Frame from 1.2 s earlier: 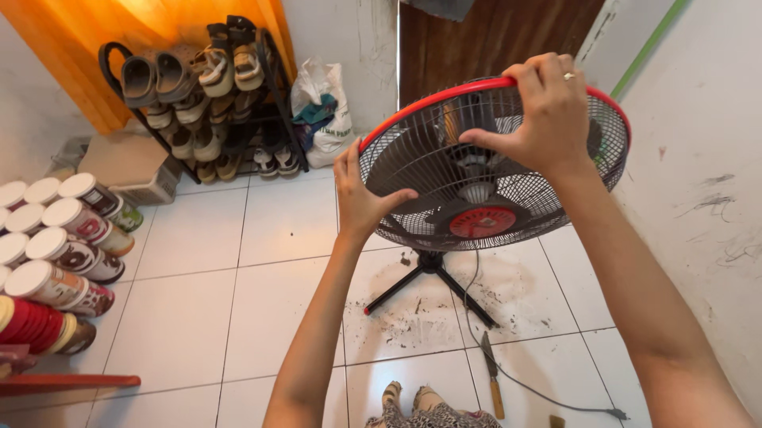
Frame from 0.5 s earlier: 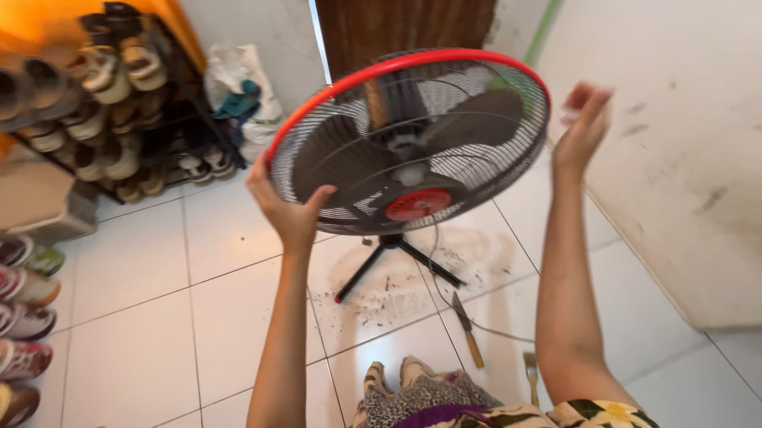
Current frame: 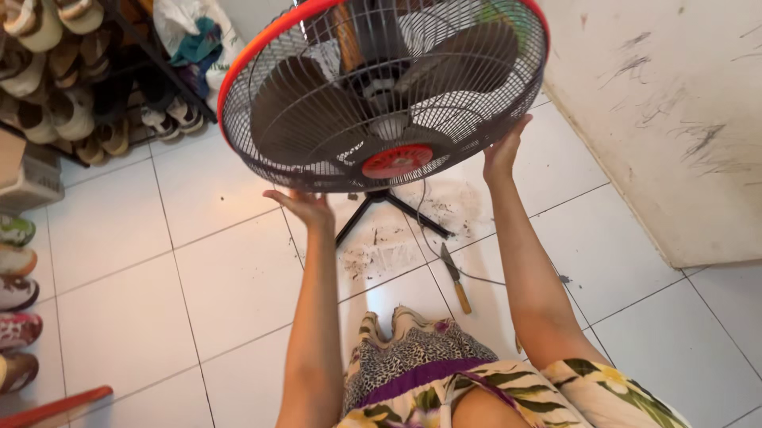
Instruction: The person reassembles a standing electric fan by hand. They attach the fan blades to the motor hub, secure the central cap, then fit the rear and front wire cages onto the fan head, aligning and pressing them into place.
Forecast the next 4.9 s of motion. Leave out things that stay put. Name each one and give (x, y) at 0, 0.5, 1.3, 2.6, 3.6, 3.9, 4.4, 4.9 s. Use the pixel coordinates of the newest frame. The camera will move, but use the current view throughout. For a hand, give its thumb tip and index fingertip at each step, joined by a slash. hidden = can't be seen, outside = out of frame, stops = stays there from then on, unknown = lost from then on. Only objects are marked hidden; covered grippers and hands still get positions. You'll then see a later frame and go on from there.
left hand: (269, 197)/(295, 170) (284, 210)/(309, 179) (333, 199)/(344, 188) (236, 170)/(264, 168) (391, 229)/(391, 212) (375, 252)/(357, 245) (389, 288)/(410, 282) (458, 354)/(449, 330)
right hand: (531, 120)/(507, 108) (536, 123)/(502, 114) (533, 136)/(516, 113) (530, 118)/(505, 107) (392, 231)/(373, 235) (384, 254)/(380, 230) (393, 284)/(390, 282) (453, 327)/(430, 329)

